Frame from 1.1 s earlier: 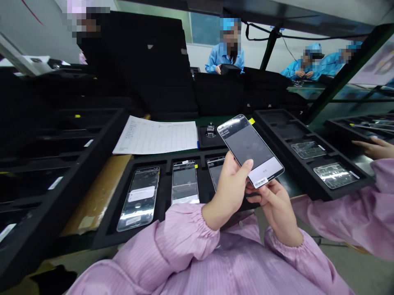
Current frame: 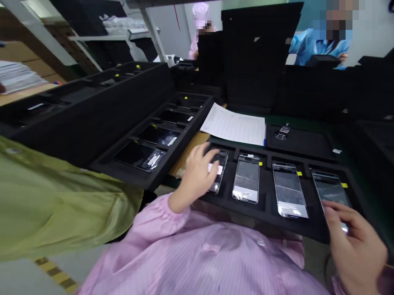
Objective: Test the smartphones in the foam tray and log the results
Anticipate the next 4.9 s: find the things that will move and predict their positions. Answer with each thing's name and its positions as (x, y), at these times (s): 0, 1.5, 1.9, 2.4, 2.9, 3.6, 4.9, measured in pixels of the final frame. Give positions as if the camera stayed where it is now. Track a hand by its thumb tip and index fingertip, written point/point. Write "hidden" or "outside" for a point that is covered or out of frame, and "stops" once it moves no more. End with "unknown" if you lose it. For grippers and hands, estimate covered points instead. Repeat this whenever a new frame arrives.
printed paper log sheet: (235, 127) (235, 127) (235, 127) (237, 124) (229, 113) (238, 80) hidden
ballpoint pen with blue cap: (265, 142) (265, 142) (265, 142) (265, 142) (287, 144) (365, 153) hidden
left hand: (219, 161)/(224, 152) (199, 159)/(196, 146) (205, 126)/(205, 122) (218, 116)/(219, 119) (224, 111)/(222, 103) (256, 129)/(276, 57) (224, 191)/(237, 183)

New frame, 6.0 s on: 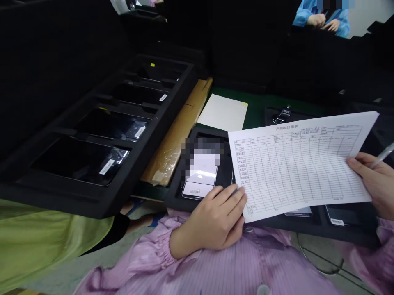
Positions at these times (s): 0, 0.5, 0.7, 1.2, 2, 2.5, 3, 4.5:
printed paper log sheet: (297, 168) (278, 165) (274, 156) stops
ballpoint pen with blue cap: (379, 159) (332, 149) (301, 124) (292, 149) (290, 159) (288, 161) stops
left hand: (240, 218)/(249, 199) (249, 218)/(249, 191) (255, 220)/(250, 191) (265, 220)/(252, 189) (255, 229)/(249, 186) (250, 220)/(248, 180) stops
right hand: (340, 163)/(340, 159) (325, 144)/(341, 109) (265, 157)/(257, 151) (242, 154)/(258, 169) (242, 160)/(259, 172) (241, 162)/(256, 174) (242, 164)/(257, 175) (243, 160)/(260, 173)

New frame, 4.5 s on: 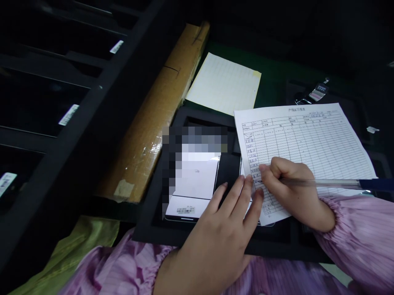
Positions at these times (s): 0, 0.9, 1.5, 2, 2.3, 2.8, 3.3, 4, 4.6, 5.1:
ballpoint pen with blue cap: (340, 184) (341, 182) (342, 183) (344, 183) (345, 183) (346, 184) (347, 184) outside outside outside
left hand: (262, 244)/(261, 193) (263, 245)/(261, 192) (263, 244)/(262, 193) (264, 244)/(261, 193) (264, 243)/(261, 192) (264, 242)/(261, 192) (266, 243)/(262, 193) (266, 238)/(261, 191) (262, 233)/(262, 190) (254, 232)/(261, 190)
right hand: (259, 166)/(284, 187) (262, 168)/(286, 186) (262, 166)/(286, 186) (264, 164)/(288, 186) (264, 165)/(286, 185) (265, 165)/(288, 185) (266, 165)/(289, 186) (358, 205)/(346, 179) (337, 170)/(337, 172) (319, 148)/(329, 171)

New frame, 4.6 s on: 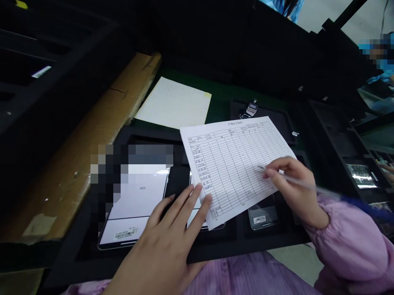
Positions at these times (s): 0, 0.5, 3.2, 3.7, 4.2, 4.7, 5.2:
printed paper log sheet: (239, 166) (239, 166) hidden hidden hidden (193, 58) (176, 105)
ballpoint pen with blue cap: (323, 192) (306, 160) hidden hidden hidden (279, 97) (212, 111)
right hand: (267, 170)/(267, 172) (255, 154)/(265, 171) unknown

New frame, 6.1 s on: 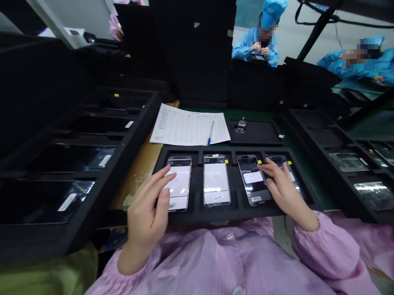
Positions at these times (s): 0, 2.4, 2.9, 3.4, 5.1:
left hand: (166, 190)/(176, 176) (166, 224)/(176, 199) (173, 200)/(178, 179) (255, 210)/(264, 198) (144, 186)/(152, 177)
right hand: (269, 178)/(260, 168) (285, 192)/(278, 183) (306, 187)/(297, 179) (321, 207)/(308, 199) unknown

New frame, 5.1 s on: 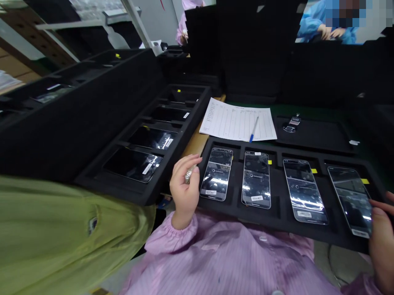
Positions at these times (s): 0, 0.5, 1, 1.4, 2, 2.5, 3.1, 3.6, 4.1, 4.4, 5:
smartphone with barcode label: (217, 173) (217, 173) (217, 173) (217, 173) (217, 173) (217, 173) (216, 171) (225, 158) (205, 151) (217, 169) (218, 170)
smartphone with yellow tab and two labels: (256, 179) (256, 179) (256, 179) (256, 179) (256, 179) (256, 179) (256, 179) (256, 179) (256, 179) (256, 179) (266, 177)
small metal USB dongle: hidden hidden hidden hidden hidden hidden hidden (246, 203) (261, 208) (314, 198) (321, 211)
left hand: (196, 167)/(202, 161) (196, 166)/(200, 160) (196, 166)/(202, 161) (196, 165)/(203, 161) (197, 166)/(203, 162) (212, 156)/(220, 150) (212, 139)/(220, 145) (233, 174)/(222, 158) (221, 164)/(204, 142) (219, 170)/(216, 153) (264, 175)/(249, 155)

